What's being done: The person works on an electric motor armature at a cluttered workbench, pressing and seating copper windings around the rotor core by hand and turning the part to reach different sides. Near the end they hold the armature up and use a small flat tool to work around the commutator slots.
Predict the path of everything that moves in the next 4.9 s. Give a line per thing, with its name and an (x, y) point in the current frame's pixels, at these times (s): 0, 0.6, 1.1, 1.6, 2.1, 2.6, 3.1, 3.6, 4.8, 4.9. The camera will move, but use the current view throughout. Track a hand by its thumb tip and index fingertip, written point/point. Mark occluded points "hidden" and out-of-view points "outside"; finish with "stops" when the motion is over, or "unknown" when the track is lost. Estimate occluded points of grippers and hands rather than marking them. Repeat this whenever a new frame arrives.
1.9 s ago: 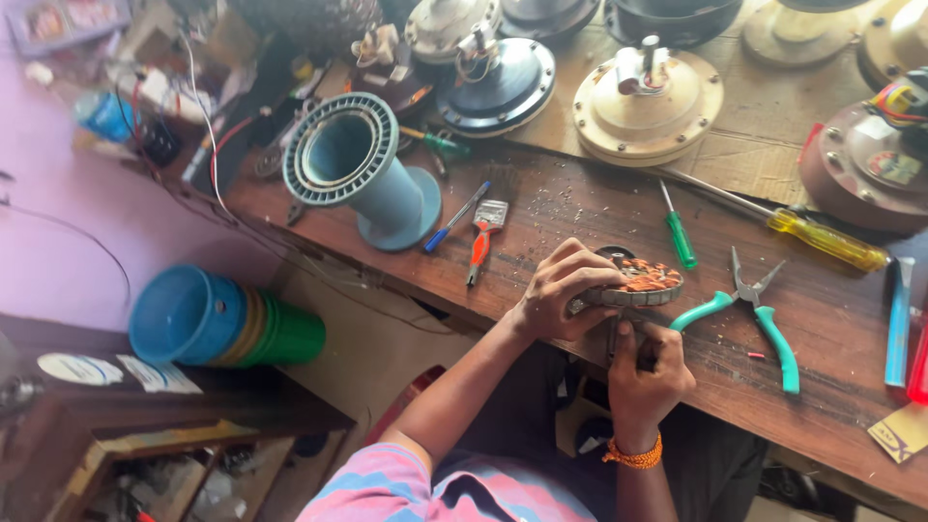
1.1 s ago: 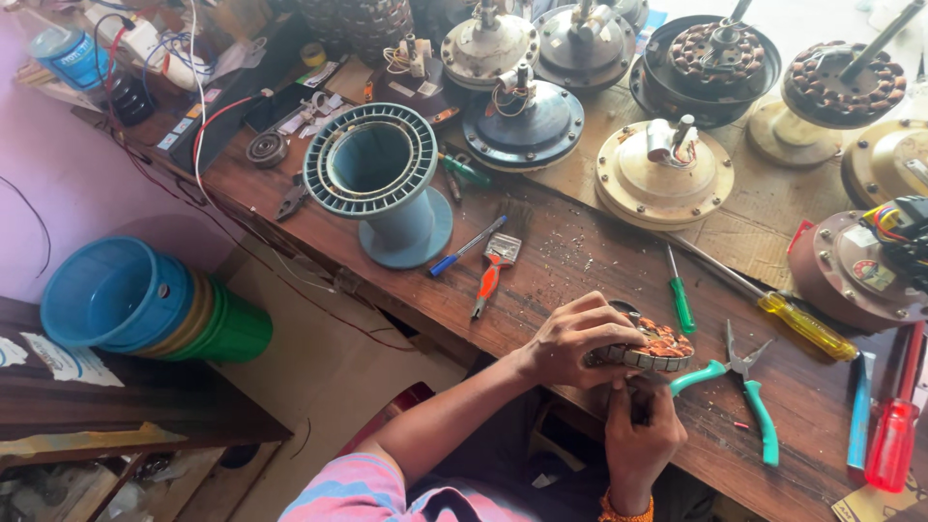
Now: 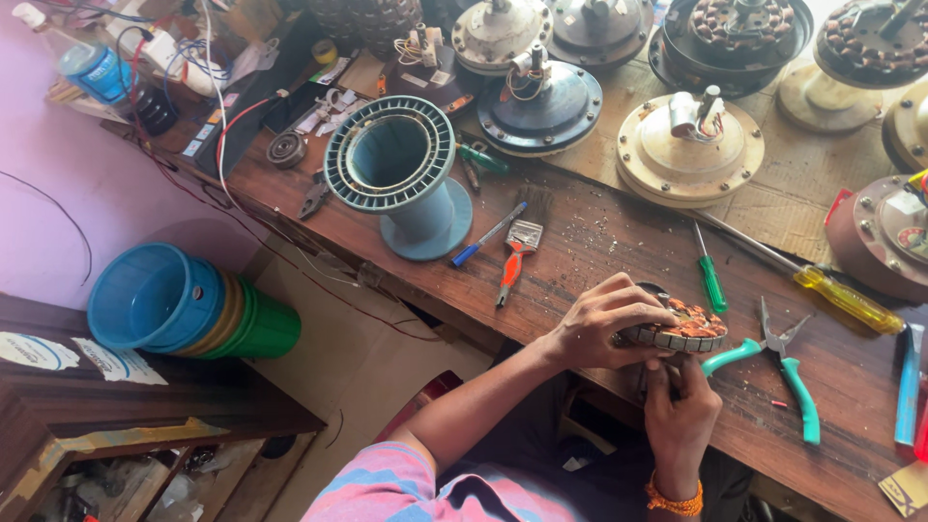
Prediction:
copper-wound motor armature: (677, 328) (671, 327) (657, 346) (640, 352) (628, 354) stops
left hand: (663, 352)/(672, 318) (651, 353)/(669, 319) (635, 377)/(646, 337) (628, 386)/(638, 354) (628, 387)/(640, 355) (644, 370)/(640, 270) (608, 353)/(629, 256) (613, 398)/(627, 334) (617, 384)/(620, 358) (617, 383)/(620, 357)
right hand: (655, 357)/(665, 349) (646, 363)/(655, 360) (647, 383)/(653, 372) (684, 422)/(678, 409) (654, 355)/(659, 351) (652, 343)/(684, 355) (601, 396)/(614, 404) (609, 417)/(611, 418) (654, 363)/(659, 357) (658, 369)/(663, 364)

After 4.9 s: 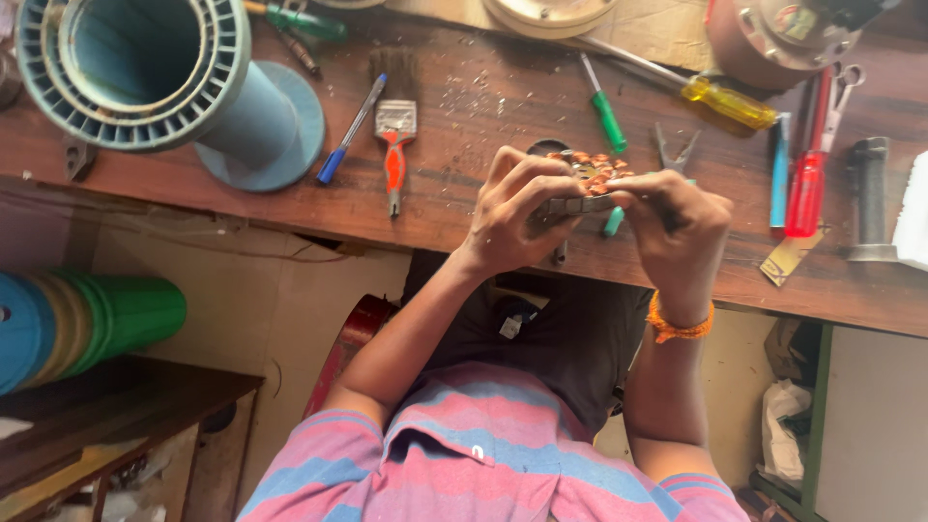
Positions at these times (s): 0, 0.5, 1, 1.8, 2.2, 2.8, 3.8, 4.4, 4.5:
left hand: (575, 218)/(578, 189) (574, 226)/(555, 132) (563, 196)/(567, 97) (578, 227)/(584, 159) (574, 222)/(576, 171) (562, 198)/(546, 66) (571, 233)/(591, 177) (578, 219)/(583, 185) (581, 218)/(585, 184)
right hand: (614, 190)/(619, 182) (584, 172)/(595, 163) (584, 192)/(600, 191) (619, 233)/(621, 228) (614, 191)/(623, 189) (575, 171)/(592, 171) (566, 249)/(571, 256) (618, 191)/(631, 190) (610, 175)/(621, 174)

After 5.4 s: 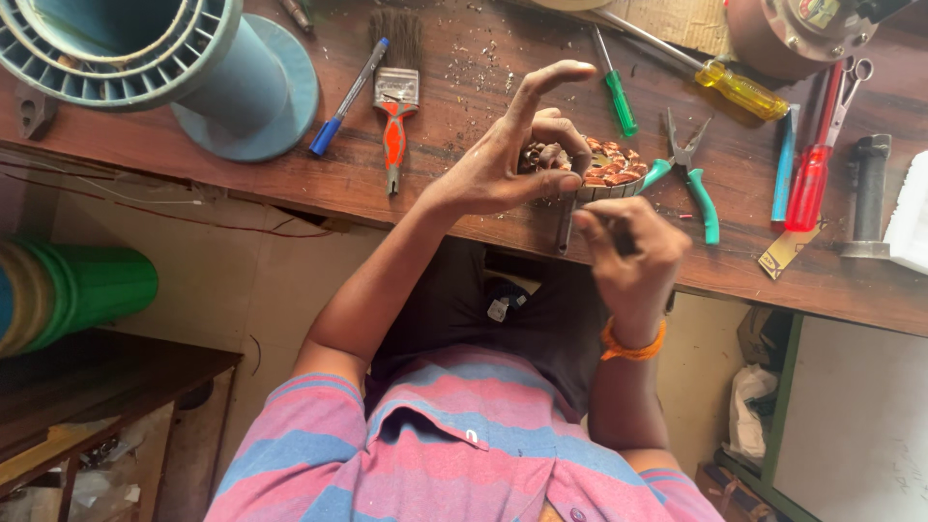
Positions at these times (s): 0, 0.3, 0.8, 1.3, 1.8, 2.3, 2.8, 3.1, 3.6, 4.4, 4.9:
left hand: (583, 190)/(579, 75) (575, 222)/(606, 150) (579, 207)/(597, 173) (594, 220)/(590, 114) (585, 181)/(576, 63) (587, 226)/(610, 157) (588, 208)/(603, 170) (598, 208)/(606, 156) (598, 187)/(587, 57) (592, 207)/(623, 134) (601, 198)/(611, 145)
right hand: (580, 216)/(593, 215) (572, 226)/(579, 233) (631, 199)/(642, 197) (610, 155)/(625, 150) (595, 188)/(614, 189) (585, 230)/(593, 239) (640, 190)/(651, 186) (620, 153)/(632, 150) (596, 164)/(625, 161) (644, 202)/(649, 201) (623, 153)/(631, 147)

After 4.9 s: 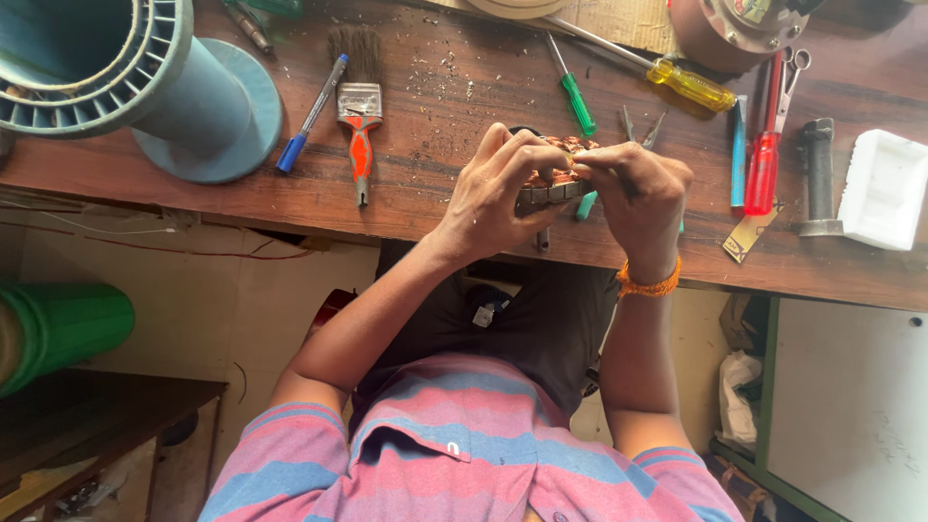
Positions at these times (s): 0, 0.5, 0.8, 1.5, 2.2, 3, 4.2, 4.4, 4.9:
left hand: (562, 202)/(563, 153) (561, 180)/(545, 61) (546, 183)/(542, 77) (558, 203)/(570, 148) (557, 180)/(520, 54) (553, 209)/(535, 114) (565, 209)/(565, 161) (565, 195)/(529, 72) (553, 176)/(542, 69)
right hand: (578, 159)/(584, 153) (568, 153)/(596, 152) (548, 209)/(566, 207) (603, 195)/(609, 190) (576, 137)/(590, 136) (554, 223)/(553, 222) (582, 154)/(589, 147) (571, 148)/(599, 146) (556, 214)/(575, 216)

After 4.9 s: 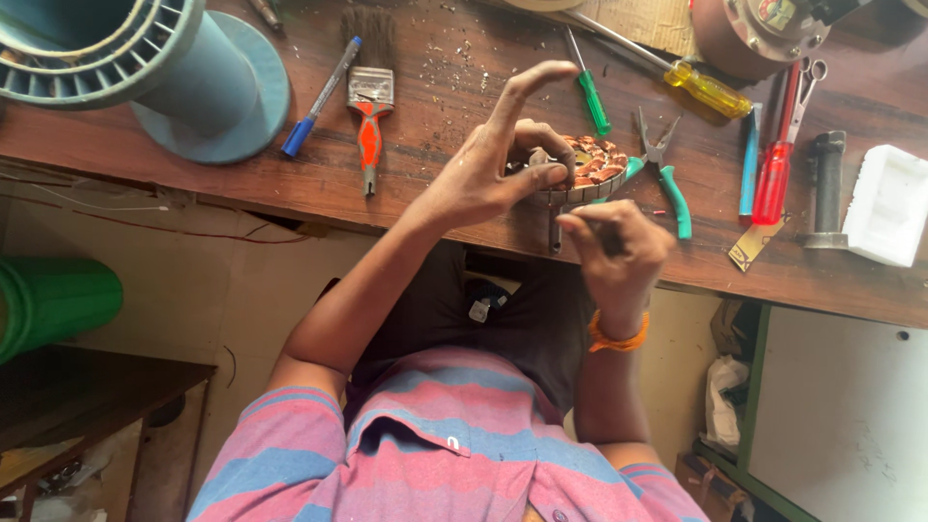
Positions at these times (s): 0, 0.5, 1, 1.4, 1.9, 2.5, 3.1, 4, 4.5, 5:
left hand: (565, 179)/(561, 71) (579, 211)/(590, 170) (568, 211)/(581, 171) (577, 181)/(565, 68) (551, 185)/(571, 95) (563, 215)/(595, 162) (565, 211)/(582, 168) (560, 193)/(580, 149) (567, 206)/(579, 171) (577, 205)/(568, 87)
right hand: (565, 217)/(583, 220) (604, 219)/(612, 210) (590, 167)/(604, 160) (583, 151)/(611, 154) (550, 220)/(561, 226) (577, 245)/(573, 235) (594, 151)/(594, 140) (555, 221)/(568, 227) (617, 199)/(628, 194) (599, 137)/(612, 137)

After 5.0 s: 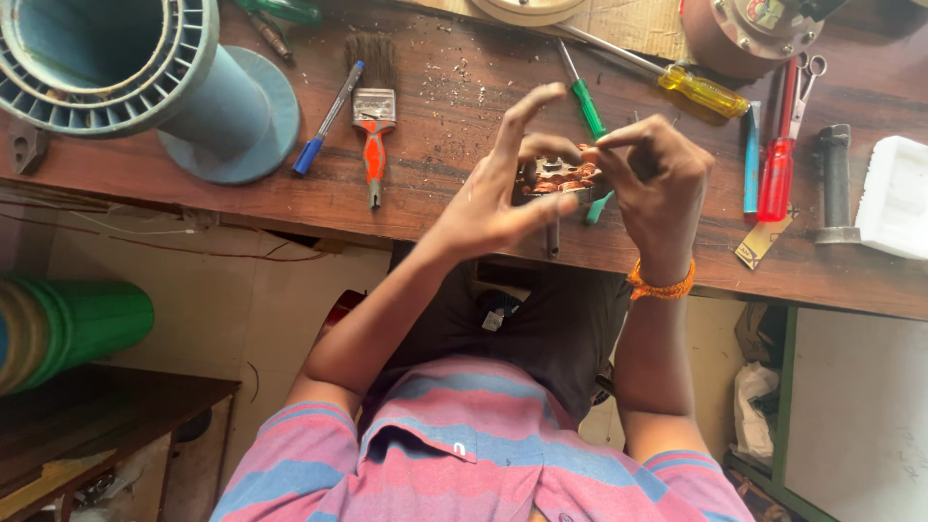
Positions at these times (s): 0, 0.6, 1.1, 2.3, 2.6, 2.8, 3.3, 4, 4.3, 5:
copper-wound motor armature: (560, 177) (565, 172) (558, 181) (537, 195) (542, 193) stops
left hand: (574, 211)/(558, 99) (553, 182)/(561, 87) (552, 229)/(569, 155) (540, 227)/(544, 192) (542, 229)/(544, 192) (545, 229)/(545, 194) (544, 231)/(544, 196) (547, 228)/(545, 196) (547, 225)/(520, 153) (528, 214)/(533, 135)
right hand: (595, 144)/(608, 144) (562, 208)/(578, 204) (567, 220)/(575, 222) (562, 185)/(569, 179) (556, 207)/(566, 194) (566, 217)/(574, 205) (569, 196)/(575, 184) (563, 198)/(570, 186) (545, 174)/(554, 163) (525, 246)/(537, 245)

